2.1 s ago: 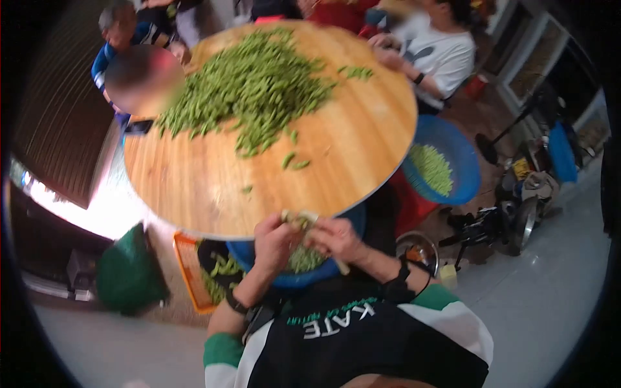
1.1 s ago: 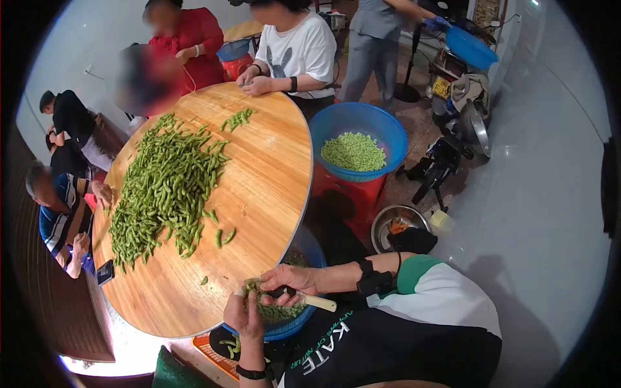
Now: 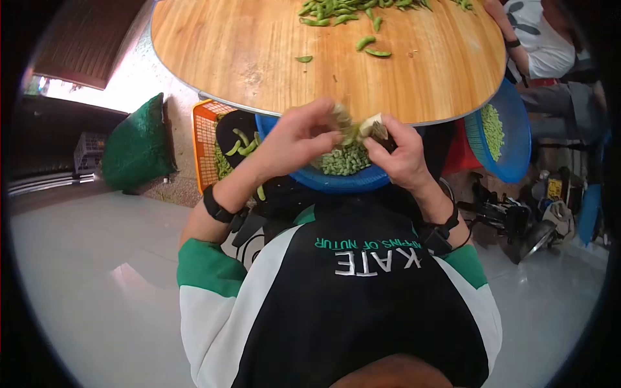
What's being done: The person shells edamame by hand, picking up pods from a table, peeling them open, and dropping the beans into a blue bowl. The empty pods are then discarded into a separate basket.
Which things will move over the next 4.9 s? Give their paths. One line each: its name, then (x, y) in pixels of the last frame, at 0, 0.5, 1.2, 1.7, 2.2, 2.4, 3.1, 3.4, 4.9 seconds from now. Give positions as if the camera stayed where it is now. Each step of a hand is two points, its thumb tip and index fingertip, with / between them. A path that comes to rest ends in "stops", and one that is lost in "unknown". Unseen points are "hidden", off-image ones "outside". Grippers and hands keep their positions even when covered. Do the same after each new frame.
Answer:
small knife with cream handle: hidden hidden (404, 173) (402, 181) (398, 182) (398, 183) (406, 199) (398, 199) hidden
green edamame pod: (365, 43) (365, 43) (375, 77) (383, 109) (376, 111) (376, 111) (377, 131) (372, 122) (365, 149)
left hand: (333, 140)/(338, 123) (265, 97)/(264, 89) (369, 51)/(362, 42) (377, 111)/(375, 105) (370, 119)/(371, 117) (370, 120)/(373, 115) (367, 127)/(378, 129) (365, 128)/(367, 118) (358, 160)/(360, 149)
right hand: (366, 143)/(368, 135) (368, 145)/(366, 132) (401, 125)/(394, 105) (399, 126)/(385, 119) (391, 132)/(372, 112) (391, 133)/(372, 114) (396, 148)/(378, 133) (389, 135)/(369, 120) (375, 154)/(382, 142)

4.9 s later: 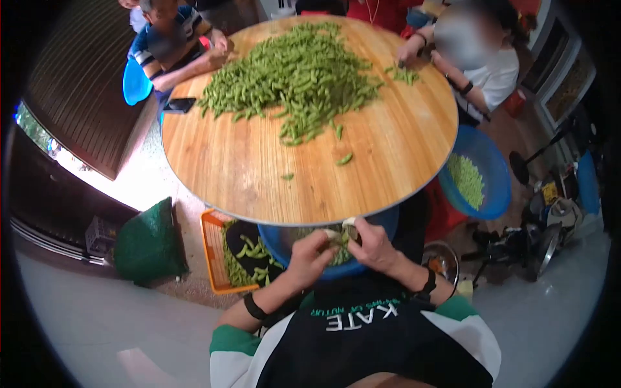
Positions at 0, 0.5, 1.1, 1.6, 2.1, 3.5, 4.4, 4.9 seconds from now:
green edamame pod: (344, 159) (344, 159) (358, 197) (349, 202) (353, 210) (336, 228) hidden hidden
green edamame pod: hidden hidden hidden hidden hidden (293, 143) (293, 143) (301, 157)
left hand: (336, 248)/(335, 239) (330, 178)/(331, 171) (354, 203)/(353, 200) (345, 210)/(344, 208) (346, 219)/(337, 215) (334, 238)/(333, 238) (277, 177)/(278, 170) (301, 162)/(297, 157)
right hand: (349, 240)/(352, 230) (348, 236)/(350, 225) (366, 211)/(355, 199) (359, 218)/(347, 209) (365, 220)/(349, 210) (344, 229)/(345, 221) (340, 245)/(338, 230) (356, 210)/(345, 198)

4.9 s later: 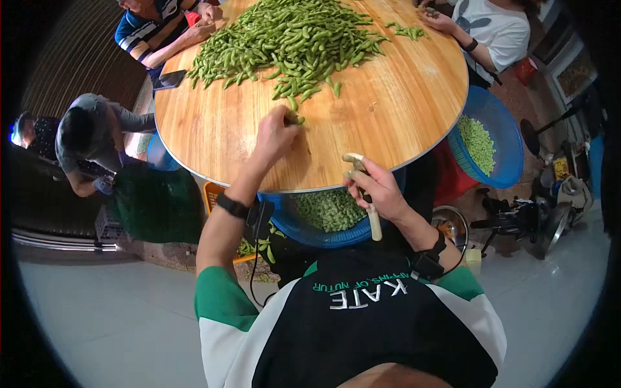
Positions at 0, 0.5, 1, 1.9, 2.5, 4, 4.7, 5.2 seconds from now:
small knife with cream handle: (373, 215) (368, 224) (372, 223) (379, 235) (382, 226) hidden hidden hidden
green edamame pod: (295, 118) (336, 168) (338, 179) (347, 188) (339, 180) (343, 194) (332, 180) hidden
short edamame pod piece: (287, 147) (287, 147) (287, 147) (287, 147) (287, 147) (287, 147) (287, 147) (228, 183)
left hand: (295, 124)/(291, 119) (332, 176)/(332, 169) (329, 180)/(332, 175) (342, 204)/(346, 190) (336, 188)/(338, 187) (334, 197)/(334, 203) (329, 187)/(327, 186) (229, 186)/(225, 171)
right hand: (356, 175)/(344, 161) (347, 187)/(334, 168) (352, 189)/(335, 174) (357, 195)/(343, 189) (360, 192)/(348, 174) (345, 202)/(341, 186) (354, 189)/(355, 183) (359, 198)/(354, 183)

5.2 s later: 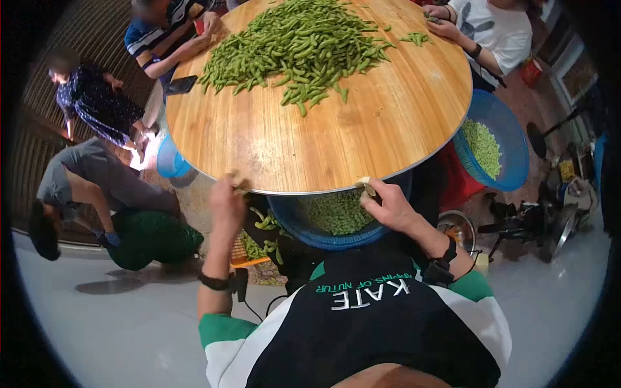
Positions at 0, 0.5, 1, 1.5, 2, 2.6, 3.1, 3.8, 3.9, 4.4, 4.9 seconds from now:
small knife with cream handle: hidden (390, 221) (386, 223) (378, 231) (382, 236) (381, 235) (386, 220) (393, 200) (392, 196) (393, 195) (398, 198)
green edamame pod: hidden (304, 109) (355, 168) (348, 178) (353, 190) (353, 180) (351, 195) hidden hidden hidden hidden
handful of edamame pods: hidden hidden hidden hidden hidden hidden hidden (304, 93) (304, 93) (316, 77) (306, 115)
left hand: (240, 188)/(237, 173) (296, 110)/(304, 102) (348, 173)/(355, 171) (340, 185)/(342, 188) (340, 195)/(349, 197) (344, 189)/(340, 196) (342, 203)/(336, 204) (209, 185)/(211, 171) (252, 158)/(256, 136) (334, 74)/(319, 54) (302, 110)/(300, 101)
right hand: (366, 200)/(361, 185) (370, 186)/(363, 179) (368, 183)/(353, 170) (359, 194)/(345, 183) (367, 200)/(351, 202) (363, 196)/(352, 192) (358, 198)/(359, 183) (376, 168)/(373, 159) (376, 160)/(373, 153) (374, 162)/(373, 155) (385, 163)/(375, 152)

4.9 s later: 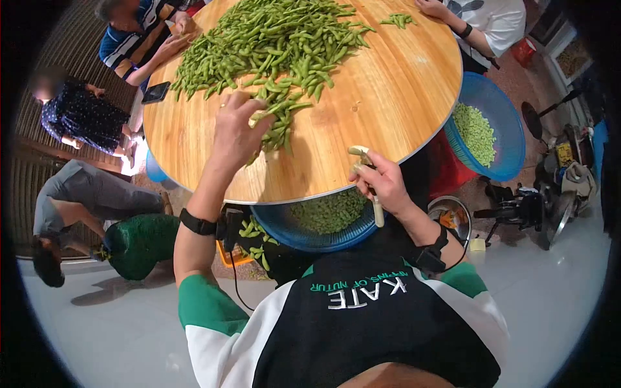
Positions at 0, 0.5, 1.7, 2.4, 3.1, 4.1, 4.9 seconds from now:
small knife with cream handle: (376, 206) (368, 229) (344, 240) hidden hidden (345, 247) (358, 222)
green edamame pod: hidden (284, 138) (309, 198) (324, 198) hidden hidden hidden
green edamame pod: hidden hidden (244, 163) (244, 163) (244, 163) (304, 192) hidden
left hand: (266, 117)/(263, 107) (288, 142)/(280, 140) (298, 201)/(305, 200) (314, 200)/(320, 202) (232, 176)/(227, 174) (301, 198)/(301, 198) (255, 159)/(252, 148)
right hand: (360, 168)/(351, 155) (345, 190)/(333, 173) (322, 210)/(304, 196) (326, 207)/(322, 192) (330, 220)/(330, 211) (316, 210)/(302, 191) (337, 181)/(326, 168)

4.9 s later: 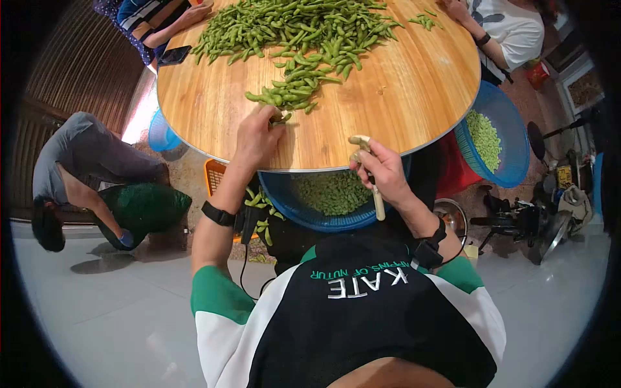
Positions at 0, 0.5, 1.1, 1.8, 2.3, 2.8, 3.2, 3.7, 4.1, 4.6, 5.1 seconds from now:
small knife with cream handle: (377, 198) (368, 216) (367, 220) (384, 226) hidden hidden hidden hidden hidden (372, 216) (369, 213)
green edamame pod: (280, 116) (336, 148) (337, 156) (349, 167) (343, 162) (336, 177) (334, 182) (233, 177) hidden hidden hidden
left hand: (279, 125)/(277, 113) (328, 155)/(326, 154) (329, 163)/(326, 157) (331, 172)/(324, 176) (335, 175)/(334, 178) (334, 185)/(331, 183) (328, 191)/(331, 181) (239, 184)/(238, 175) (263, 99)/(264, 91) (276, 114)/(272, 100) (278, 118)/(276, 107)
right hand: (362, 154)/(352, 141) (351, 166)/(332, 157) (350, 171)/(333, 168) (357, 177)/(347, 181) (342, 172)/(346, 153) (341, 179)/(344, 169) (345, 184)/(343, 170) (340, 182)/(345, 173) (346, 182)/(346, 172) (346, 175)/(335, 163) (345, 170)/(333, 159)

